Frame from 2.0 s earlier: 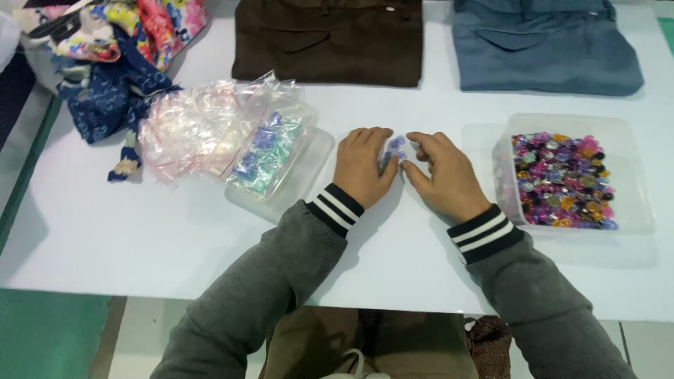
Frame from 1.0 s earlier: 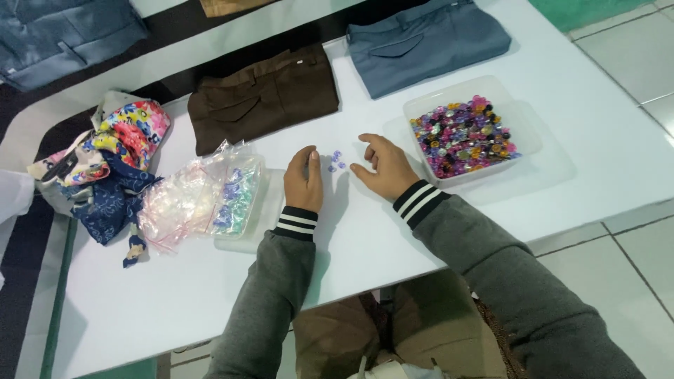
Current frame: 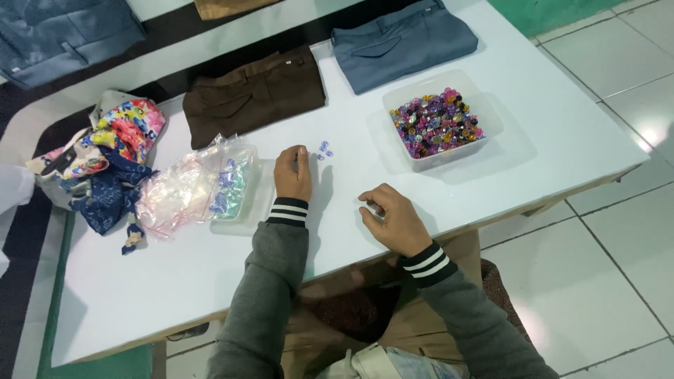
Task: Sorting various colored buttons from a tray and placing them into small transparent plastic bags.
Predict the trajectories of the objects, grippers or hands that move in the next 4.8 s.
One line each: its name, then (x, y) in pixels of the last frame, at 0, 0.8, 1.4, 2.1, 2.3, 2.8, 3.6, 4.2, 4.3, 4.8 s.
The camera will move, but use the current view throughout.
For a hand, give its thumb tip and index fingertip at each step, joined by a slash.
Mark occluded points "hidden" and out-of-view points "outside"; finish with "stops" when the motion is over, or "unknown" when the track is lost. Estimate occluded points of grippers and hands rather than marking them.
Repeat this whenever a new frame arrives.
left hand: (302, 147)/(303, 148) (286, 143)/(295, 150) (333, 144)/(332, 131) (430, 117)/(432, 100) (419, 101)/(414, 85) (380, 90)/(389, 83) (392, 94)/(401, 86) (418, 99)/(416, 103) (421, 92)/(419, 110) (402, 97)/(404, 91)
right hand: (363, 209)/(359, 201) (376, 228)/(370, 225) (407, 210)/(400, 201) (452, 170)/(450, 167) (451, 165)/(450, 165) (435, 125)/(435, 113) (413, 96)/(414, 80) (423, 97)/(436, 49) (425, 93)/(443, 43) (411, 133)/(407, 127)

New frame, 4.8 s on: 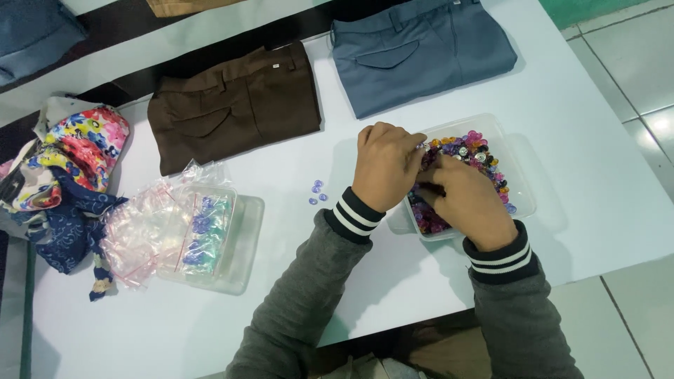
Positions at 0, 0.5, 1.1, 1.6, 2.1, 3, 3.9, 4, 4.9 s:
left hand: (419, 151)/(423, 142) (418, 157)/(424, 146) (452, 159)/(453, 149) (424, 159)/(433, 151) (400, 171)/(405, 158) (311, 222)/(309, 211) (295, 213)/(296, 202) (298, 212)/(299, 203) (293, 202)/(296, 193)
right hand: (426, 195)/(421, 182) (438, 191)/(431, 182) (449, 160)/(448, 153) (453, 171)/(440, 152) (435, 158)/(437, 156) (311, 213)/(313, 208) (308, 199)/(306, 196) (310, 201)/(307, 197) (313, 194)/(305, 190)

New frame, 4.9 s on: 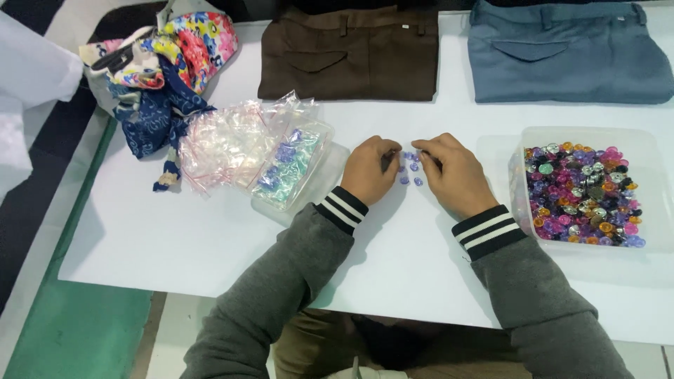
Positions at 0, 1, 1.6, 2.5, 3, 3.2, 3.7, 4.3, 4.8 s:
left hand: (395, 157)/(398, 150) (404, 180)/(400, 174) (392, 178)/(383, 193) (596, 173)/(629, 164) (546, 175)/(565, 164) (543, 179)/(563, 163) (535, 176)/(554, 161) (584, 149)/(600, 136) (554, 165)/(567, 154)
right hand: (424, 153)/(414, 148) (416, 176)/(420, 173) (427, 191)/(440, 209) (653, 201)/(645, 186) (625, 204)/(621, 194) (626, 208)/(621, 193) (585, 169)/(578, 158) (621, 162)/(612, 138) (593, 172)/(584, 154)

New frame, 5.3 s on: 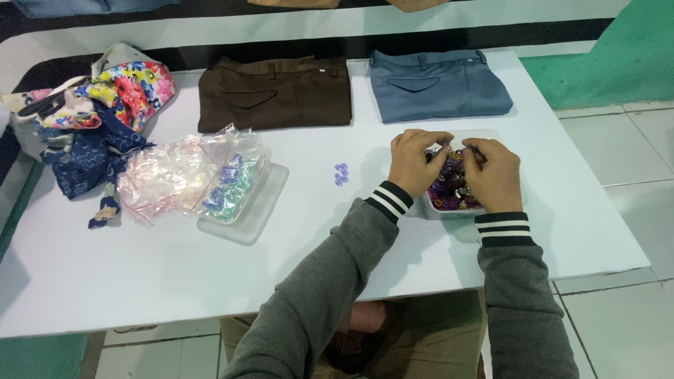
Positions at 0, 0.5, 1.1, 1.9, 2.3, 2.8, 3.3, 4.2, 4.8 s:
translucent purple button: hidden (397, 177) (368, 182) (337, 187) (341, 194) stops
left hand: (448, 149)/(450, 139) (394, 182)/(399, 177) (334, 198)/(336, 189) (335, 190)/(338, 182) (333, 183)/(331, 172) (327, 179)/(332, 173) (325, 178)/(329, 170) (319, 183)/(328, 186) (324, 193)/(334, 188)
right hand: (468, 148)/(464, 143) (478, 140)/(476, 136) (349, 195)/(347, 191) (339, 178)/(339, 177) (348, 169)/(346, 168) (346, 167)/(342, 167) (348, 168)/(344, 164) (356, 177)/(353, 169) (345, 186)/(346, 183)

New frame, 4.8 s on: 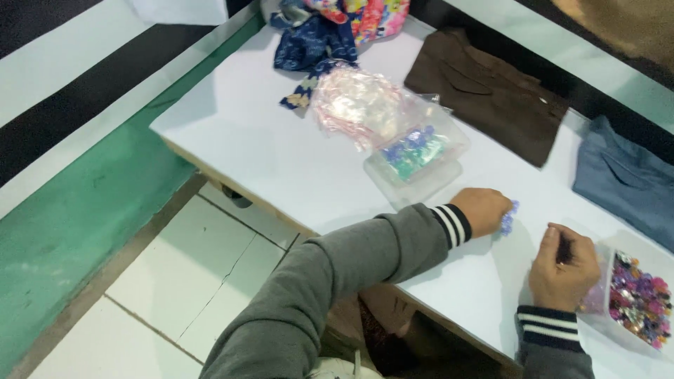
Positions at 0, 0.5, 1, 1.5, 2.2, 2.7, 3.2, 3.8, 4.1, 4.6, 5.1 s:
small clear zip bag: hidden hidden hidden hidden (508, 99) (539, 133) (531, 157) (539, 155) (541, 156) (540, 175) (536, 176)
left hand: (498, 215)/(505, 215) (386, 56)/(381, 50) (359, 90)/(361, 92) (368, 79)/(367, 86) (492, 100)/(501, 85) (525, 143)/(524, 132) (542, 160)/(546, 145) (530, 169)/(555, 144) (530, 178)/(561, 151) (520, 185)/(564, 162) (525, 185)/(557, 163)
right hand: (554, 230)/(554, 228) (403, 126)/(405, 121) (387, 107)/(374, 91) (386, 71)/(380, 66) (536, 87)/(516, 104) (550, 162)/(558, 154) (531, 171)/(530, 166) (548, 168)/(540, 166) (541, 172)/(545, 165) (543, 179)/(530, 181) (533, 177)/(524, 182)

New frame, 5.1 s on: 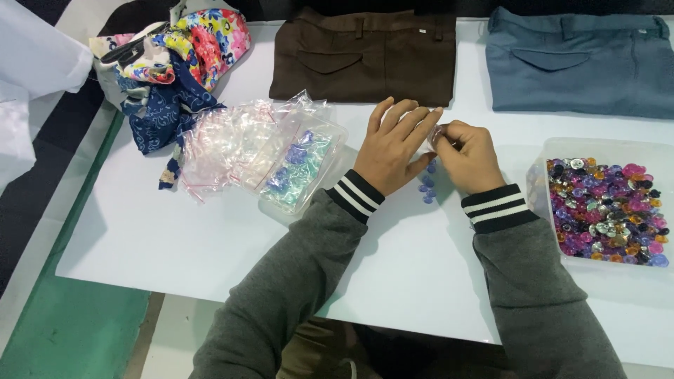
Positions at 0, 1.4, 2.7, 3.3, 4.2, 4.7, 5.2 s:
small clear zip bag: (435, 137) (407, 129) (417, 138) (416, 137) (411, 133) (413, 136) (407, 124)
translucent purple button: hidden hidden (455, 202) (455, 202) (455, 202) (445, 175) (435, 145)
left hand: (431, 150)/(440, 119) (417, 139)/(411, 110) (427, 149)/(422, 119) (426, 145)/(420, 116) (422, 143)/(414, 115) (425, 145)/(418, 118) (421, 131)/(410, 104)
right hand: (437, 137)/(429, 147) (443, 170)/(428, 149) (448, 129)/(442, 123) (459, 127)/(455, 127) (452, 140)/(464, 141) (450, 183)/(452, 189) (443, 146)/(444, 150)

